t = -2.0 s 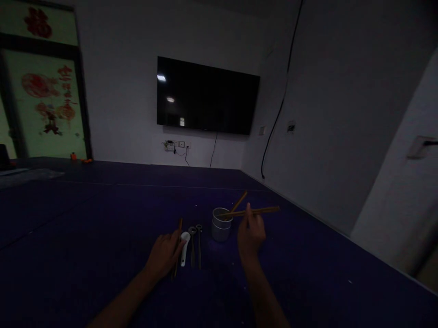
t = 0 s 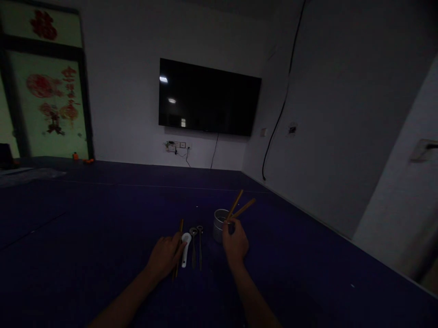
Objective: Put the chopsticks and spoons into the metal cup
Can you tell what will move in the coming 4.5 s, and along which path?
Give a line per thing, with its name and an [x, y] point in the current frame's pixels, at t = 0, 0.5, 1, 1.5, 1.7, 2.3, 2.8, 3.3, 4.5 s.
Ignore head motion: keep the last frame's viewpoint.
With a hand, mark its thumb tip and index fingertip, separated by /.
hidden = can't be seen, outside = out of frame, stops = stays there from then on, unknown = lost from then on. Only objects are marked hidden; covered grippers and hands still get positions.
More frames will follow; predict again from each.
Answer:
pair of wooden chopsticks: [239, 212] [232, 209] stops
pair of wooden chopsticks: [179, 245] [179, 245] [179, 245] [178, 246] [178, 246] [178, 246] [174, 246] stops
left hand: [185, 242]/[183, 239] [184, 242]/[183, 240] [182, 244]/[179, 251] [180, 251]/[175, 259] [180, 251]/[175, 259] [181, 251]/[176, 259] [178, 248]/[170, 256] [176, 248]/[170, 255] [174, 249]/[169, 253]
right hand: [227, 223]/[229, 221] [233, 224]/[228, 217] [235, 222]/[232, 214] [206, 232]/[200, 230] [193, 245]/[186, 244] [190, 255]/[180, 250] stops

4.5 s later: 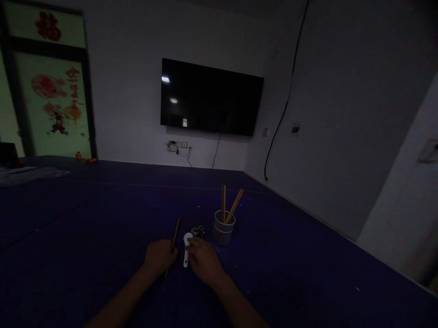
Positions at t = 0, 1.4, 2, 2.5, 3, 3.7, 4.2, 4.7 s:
pair of wooden chopsticks: [172, 248] [206, 232] [204, 232] [252, 214] [245, 210] [239, 214] [239, 213] [237, 210]
left hand: [175, 249]/[170, 253] [191, 251]/[190, 251] [191, 250]/[189, 252] [190, 248]/[189, 247] [189, 248]/[189, 246] [189, 247]/[188, 246] stops
right hand: [191, 254]/[182, 252] [204, 230]/[196, 238] [201, 231]/[195, 239] [251, 212]/[242, 214] [239, 211]/[234, 215] [232, 216]/[235, 218] [228, 221]/[233, 218] [234, 220]/[237, 215]

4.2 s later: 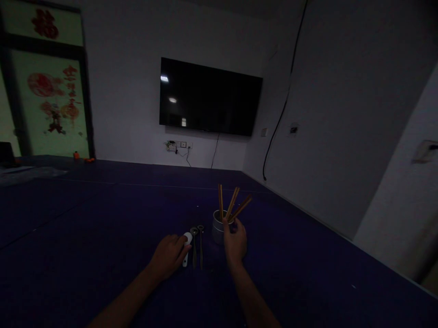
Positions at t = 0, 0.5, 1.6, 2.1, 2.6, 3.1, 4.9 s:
white ceramic spoon: [187, 244] [187, 244] [186, 243] [182, 240] [191, 231] [197, 233] [233, 219]
left hand: [188, 246]/[186, 245] [188, 245]/[185, 248] [184, 255]/[181, 264] [181, 253]/[178, 261] [185, 247]/[183, 254] [190, 247]/[187, 253] [190, 250]/[189, 252]
right hand: [227, 220]/[232, 218] [233, 219]/[235, 214] [190, 248]/[189, 254] [189, 251]/[184, 245] [191, 247]/[181, 237] [196, 244]/[187, 241] [232, 218]/[232, 215]

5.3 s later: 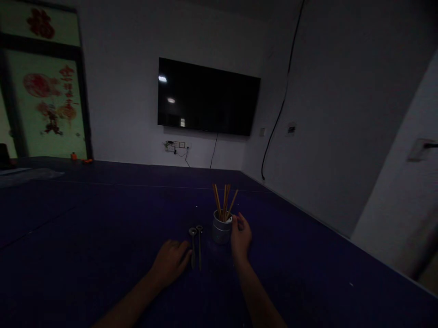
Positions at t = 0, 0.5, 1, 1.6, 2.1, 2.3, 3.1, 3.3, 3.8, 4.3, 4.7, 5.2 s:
larger metal spoon: [192, 246] [192, 246] [192, 246] [192, 243] [193, 243] [190, 243] [187, 247] [186, 245] [180, 234] [223, 217] [235, 218] [230, 216]
left hand: [189, 251]/[189, 252] [189, 251]/[187, 258] [189, 254]/[186, 261] [188, 254]/[185, 262] [189, 254]/[185, 262] [188, 255]/[185, 262] [181, 253]/[188, 245] [179, 252]/[186, 245] [177, 247]/[183, 243] [186, 246]/[192, 229] stops
right hand: [234, 218]/[238, 214] [214, 223]/[210, 222] [193, 253]/[195, 255] [193, 255]/[196, 257] [194, 254]/[197, 256] [195, 255]/[196, 256] [194, 250]/[193, 251] [192, 249]/[189, 251] [184, 248]/[181, 239] [228, 225]/[224, 218] [235, 217]/[232, 214] [229, 216]/[228, 220]

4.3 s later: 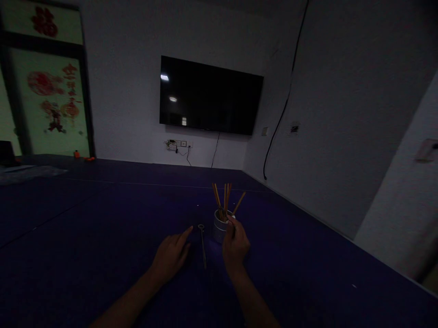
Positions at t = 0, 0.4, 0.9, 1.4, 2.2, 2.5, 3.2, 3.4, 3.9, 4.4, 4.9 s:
larger metal spoon: [226, 217] [238, 217] [232, 216] [230, 217] hidden hidden hidden hidden hidden hidden hidden
slim metal spoon: [203, 245] [203, 245] [203, 245] [203, 245] [203, 245] [202, 239] [195, 230] [183, 230] [182, 234] [226, 210] [240, 216]
left hand: [187, 245]/[193, 228] [187, 246]/[193, 230] [188, 246]/[193, 230] [188, 247]/[193, 232] [189, 248]/[189, 252] [189, 249]/[186, 257] [184, 249]/[193, 233] [180, 247]/[192, 229] [181, 245]/[184, 224] [188, 248]/[192, 226] [189, 248]/[194, 228]
right hand: [230, 224]/[226, 218] [236, 217]/[233, 214] [230, 215]/[229, 220] [226, 219]/[228, 220] [217, 221]/[217, 223] [201, 245]/[204, 246] [200, 240]/[198, 245] [192, 241]/[190, 245] [180, 251]/[174, 250] [233, 220]/[225, 213] [244, 215]/[236, 215]

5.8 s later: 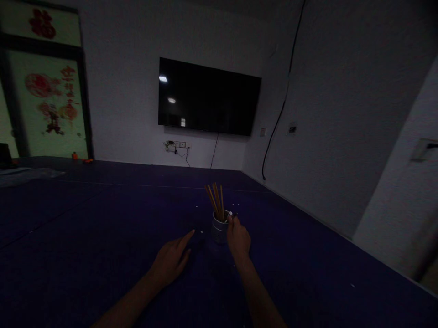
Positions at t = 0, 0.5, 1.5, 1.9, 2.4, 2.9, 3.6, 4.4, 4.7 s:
white ceramic spoon: [229, 215] [229, 215] [229, 219] [240, 216] [256, 221] stops
metal cup: [220, 227] [220, 227] [222, 226] [233, 223] [249, 225] stops
left hand: [188, 251]/[194, 231] [187, 251]/[194, 231] [188, 251]/[194, 232] [188, 252]/[195, 234] [178, 255]/[188, 255] [176, 258]/[183, 266] [177, 255]/[182, 264] [180, 244]/[189, 239] [178, 246]/[188, 241]
right hand: [229, 219]/[229, 221] [243, 218]/[244, 213] [216, 231]/[226, 218] [224, 228]/[237, 218] [240, 227]/[255, 222] unknown

